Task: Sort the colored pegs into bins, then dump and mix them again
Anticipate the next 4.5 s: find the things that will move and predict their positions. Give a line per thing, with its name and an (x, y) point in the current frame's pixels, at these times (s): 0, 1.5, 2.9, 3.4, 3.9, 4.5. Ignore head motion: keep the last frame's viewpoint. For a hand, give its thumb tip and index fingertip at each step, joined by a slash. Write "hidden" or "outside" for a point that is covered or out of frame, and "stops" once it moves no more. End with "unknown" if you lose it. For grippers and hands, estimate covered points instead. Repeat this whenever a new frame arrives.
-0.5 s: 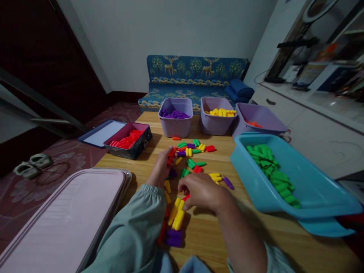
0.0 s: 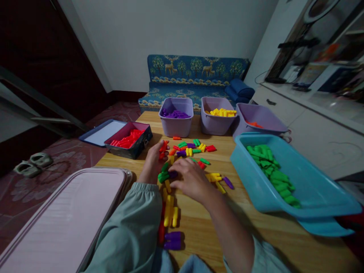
pile of mixed colored pegs: (188, 156) (195, 160) (190, 156) (190, 160) (192, 158) (190, 155)
left hand: (164, 140)/(167, 143) (165, 154)/(163, 155) (185, 162)/(188, 156) unknown
right hand: (172, 187)/(170, 174) (174, 180)/(168, 177) (193, 159)/(199, 151) (203, 152)/(208, 148) (195, 161)/(197, 156) (192, 161)/(190, 157)

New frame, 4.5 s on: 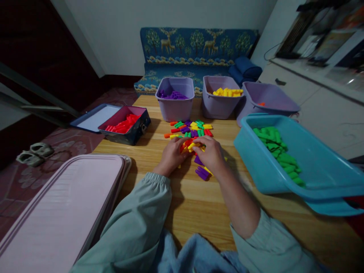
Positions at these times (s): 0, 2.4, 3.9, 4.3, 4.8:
pile of mixed colored pegs: (191, 140) (198, 137) stops
left hand: (190, 152)/(190, 138) (171, 124)/(170, 122) (186, 148)/(185, 146) (181, 151)/(186, 147) (182, 146)/(185, 143)
right hand: (194, 146)/(191, 142) (123, 254)/(130, 244) (198, 144)/(195, 137) (191, 151)/(186, 146) (192, 150)/(192, 146)

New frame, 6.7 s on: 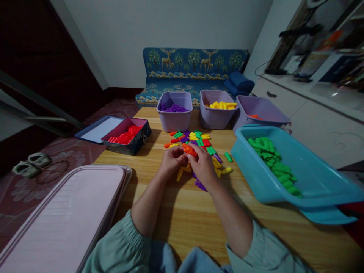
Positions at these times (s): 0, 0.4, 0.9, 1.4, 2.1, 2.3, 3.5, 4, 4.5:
bunch of orange pegs: (189, 150) (190, 155) (256, 93) (256, 103) (256, 116) stops
bunch of red pegs: hidden hidden hidden hidden (201, 153) (200, 155) (197, 154) (183, 152) (175, 152)
left hand: (191, 155)/(187, 153) (191, 158)/(189, 156) (186, 156)/(188, 155) (186, 157)/(188, 156) (184, 161)/(192, 155) (184, 157)/(189, 153) (185, 152)/(185, 150) (181, 145)/(186, 144) (170, 141)/(182, 143)
right hand: (190, 155)/(187, 145) (190, 158)/(187, 154) (252, 89)/(248, 91) (248, 102)/(236, 105) (202, 154)/(199, 150) (208, 154)/(202, 144) (197, 157)/(195, 149) (185, 148)/(186, 148) (187, 146)/(185, 145)

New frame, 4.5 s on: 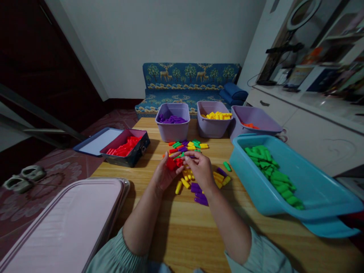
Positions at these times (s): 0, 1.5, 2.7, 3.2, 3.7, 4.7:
bunch of red pegs: (173, 163) (161, 161) (129, 145) (125, 147) (122, 149) (122, 149)
left hand: (169, 152)/(181, 153) (169, 154)/(168, 153) (115, 134)/(115, 140) unknown
right hand: (185, 157)/(183, 156) (185, 167)/(181, 166) (182, 168)/(179, 168) (182, 169)/(179, 168) (182, 169)/(179, 168) (218, 150)/(208, 149)

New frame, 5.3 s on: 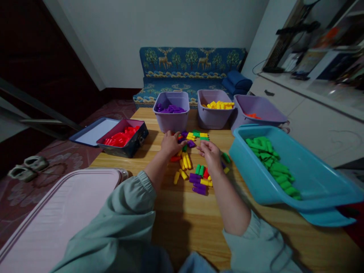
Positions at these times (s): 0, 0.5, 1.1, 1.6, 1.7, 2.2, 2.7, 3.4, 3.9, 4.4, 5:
left hand: (186, 141)/(180, 133) (183, 155)/(178, 146) (181, 158)/(176, 146) (172, 156)/(176, 149) (172, 156)/(176, 149) (172, 156)/(176, 149) (173, 148)/(175, 149) (173, 157)/(166, 146) (179, 158)/(180, 150) (173, 145)/(182, 142) (172, 136)/(202, 148)
right hand: (201, 142)/(201, 142) (195, 144)/(194, 142) (182, 140)/(187, 135) (184, 148)/(182, 143) (186, 154)/(186, 147) (196, 158)/(198, 152) (187, 160)/(187, 156) (193, 160)/(203, 153) (187, 157)/(196, 152) (197, 142)/(186, 139) (214, 135)/(195, 139)

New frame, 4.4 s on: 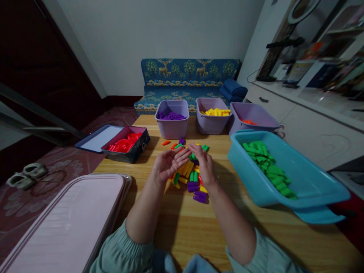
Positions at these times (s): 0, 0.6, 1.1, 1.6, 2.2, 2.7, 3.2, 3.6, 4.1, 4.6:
bunch of green pegs: hidden hidden hidden hidden hidden (192, 167) (191, 156) (189, 159) (204, 152) (198, 155)
left hand: (175, 150)/(183, 147) (173, 141)/(201, 153) (170, 144)/(193, 149) unknown
right hand: (197, 147)/(186, 144) (212, 141)/(194, 144) (226, 138)/(193, 138) (203, 144)/(202, 142) (189, 182)/(193, 173) (193, 170)/(192, 167) (193, 161)/(190, 150) (192, 164)/(190, 155) (204, 156)/(203, 150) (197, 158)/(198, 151)

